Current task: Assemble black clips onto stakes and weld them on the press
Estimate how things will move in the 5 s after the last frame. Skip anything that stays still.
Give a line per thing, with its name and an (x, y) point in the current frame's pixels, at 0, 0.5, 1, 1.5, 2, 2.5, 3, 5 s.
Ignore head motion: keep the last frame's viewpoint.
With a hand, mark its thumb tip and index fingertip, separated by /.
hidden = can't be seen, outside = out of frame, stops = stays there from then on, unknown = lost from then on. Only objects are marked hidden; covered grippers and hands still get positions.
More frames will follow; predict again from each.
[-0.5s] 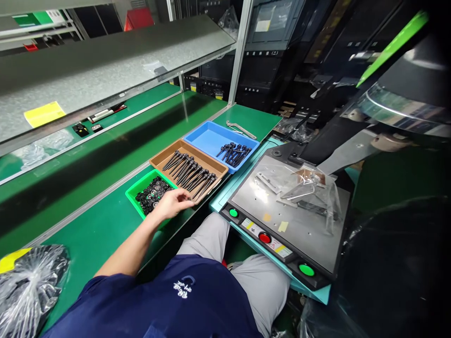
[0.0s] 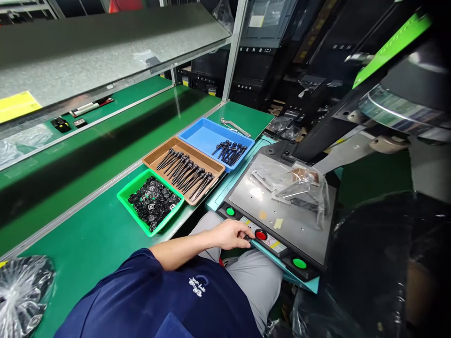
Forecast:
black plastic stake: hidden (287, 298) (261, 273) (260, 270) (263, 270) (268, 282) (271, 280) (266, 254)
small black clip: (252, 238) (261, 255) (257, 258) (257, 257) (262, 257) (273, 257) (281, 258) hidden
left hand: (251, 249)/(254, 240) (266, 269)/(266, 255) (260, 270)/(260, 255) (260, 267)/(258, 254) (264, 263)/(265, 254) (270, 262)/(281, 253) (274, 266)/(291, 253) (278, 186)/(277, 182)

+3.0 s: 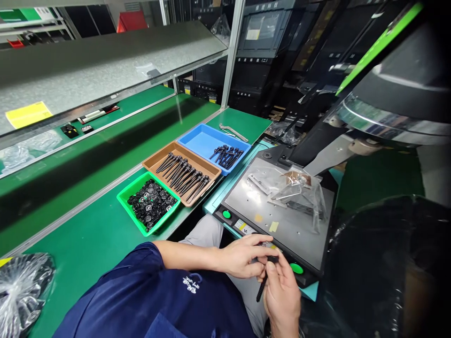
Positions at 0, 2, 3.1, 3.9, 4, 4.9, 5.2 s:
black plastic stake: (264, 282) (258, 255) (298, 196) (297, 184) (296, 185) stops
small black clip: (273, 259) hidden (308, 189) (308, 178) (310, 178) (305, 175) (305, 175)
clear plastic film: (299, 192) (298, 190) (289, 182) (277, 169) (276, 167) (295, 182) (293, 179)
left hand: (266, 267)/(283, 254) (272, 189)/(272, 185) (287, 180)/(281, 167) (292, 171)/(284, 158) (291, 171)/(284, 157) (286, 179)/(275, 163) (287, 178)/(278, 161)
right hand: (268, 260)/(272, 248) (262, 228)/(261, 223) (301, 189)/(306, 183) (300, 174)/(304, 170) (303, 173)/(303, 170) unknown

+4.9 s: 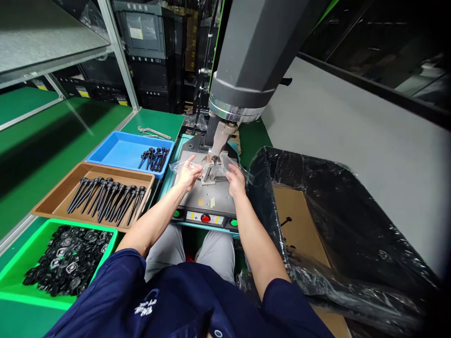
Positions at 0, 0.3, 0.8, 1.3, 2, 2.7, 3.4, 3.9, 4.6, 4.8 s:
clear plastic film: (211, 166) (209, 164) (215, 147) (214, 155) (210, 165) (210, 167) stops
left hand: (204, 166)/(195, 155) (205, 165)/(196, 154) (204, 146)/(196, 132) (193, 153)/(185, 139) (189, 170)/(177, 152) (187, 172)/(174, 154) (188, 169)/(182, 159) (187, 191)/(185, 189) (175, 212)/(168, 203) (175, 212)/(168, 203)

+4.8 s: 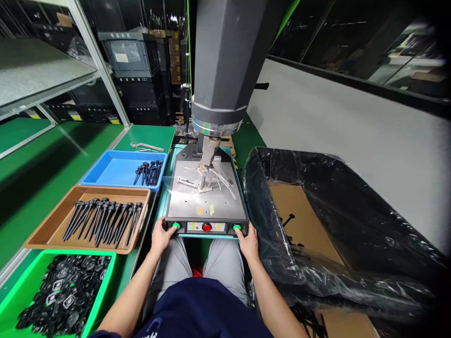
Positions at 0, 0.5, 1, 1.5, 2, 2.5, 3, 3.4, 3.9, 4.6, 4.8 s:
black plastic stake: (205, 176) (205, 176) (205, 176) (205, 176) (205, 176) (205, 176) (205, 176) (205, 175) (207, 188) (212, 212) (207, 219)
small black clip: hidden hidden hidden hidden hidden hidden hidden (209, 165) (210, 176) (214, 207) (209, 216)
left hand: (175, 225)/(167, 217) (172, 223)/(166, 215) (196, 187)/(197, 187) (187, 184)/(186, 185) (193, 187)/(196, 189) (196, 182)/(195, 183) (197, 175)/(193, 176) (199, 173)/(191, 176) (200, 175)/(193, 180) (207, 219)/(204, 213) (205, 227)/(204, 223)
right hand: (237, 228)/(246, 220) (238, 229)/(246, 219) (240, 229)/(244, 220) (222, 216)/(221, 211) (212, 189)/(214, 186) (227, 175)/(227, 171) (211, 174)/(212, 172) (205, 167)/(206, 163) (209, 177)/(211, 176) (209, 213)/(212, 204) (202, 220)/(208, 213)

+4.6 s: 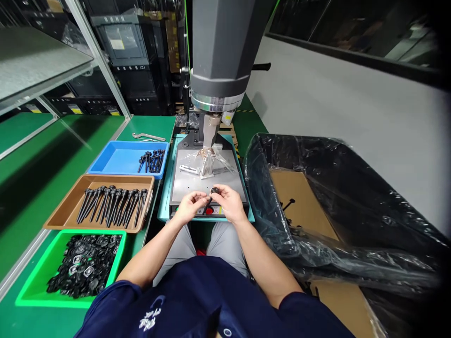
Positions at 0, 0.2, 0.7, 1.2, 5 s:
black plastic stake: (213, 193) (208, 200) (199, 205) (190, 205) hidden
small black clip: (215, 190) (210, 197) (202, 203) (190, 197) hidden
left hand: (209, 201)/(206, 196) (207, 208)/(206, 205) (200, 207)/(201, 204) (193, 215)/(195, 210) (211, 234)/(211, 230)
right hand: (211, 195)/(213, 187) (204, 201)/(209, 195) (195, 207)/(199, 195) (187, 207)/(188, 209) unknown

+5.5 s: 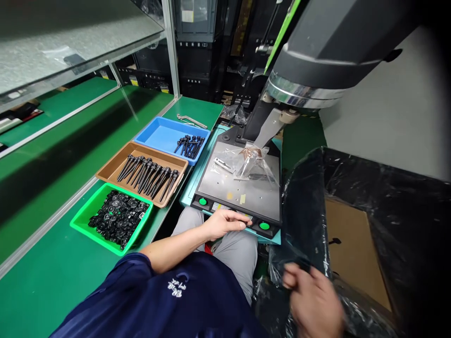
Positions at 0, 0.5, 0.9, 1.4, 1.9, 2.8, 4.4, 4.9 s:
clear plastic film: (250, 163) (250, 163) (250, 163) (250, 163) (250, 163) (257, 160) (252, 154) (251, 154)
black plastic stake: (302, 272) (240, 239) (239, 239) (242, 239) (248, 237) (242, 232) (254, 161) (253, 158)
small black clip: (249, 223) (240, 226) (238, 229) (242, 229) (253, 221) (246, 211) (258, 154) (257, 149)
left hand: (247, 227)/(249, 221) (241, 229)/(243, 224) (239, 229)/(242, 226) (240, 232)/(248, 224) (242, 210)/(245, 203) (250, 171)/(240, 163) (251, 156)/(253, 153) (249, 153)/(250, 150)
right hand: (279, 257)/(280, 252) (236, 231)/(232, 233) (235, 233)/(234, 230) (238, 231)/(237, 229) (252, 224)/(252, 215) (246, 213)/(242, 211) (253, 155)/(256, 150) (256, 150)/(255, 146)

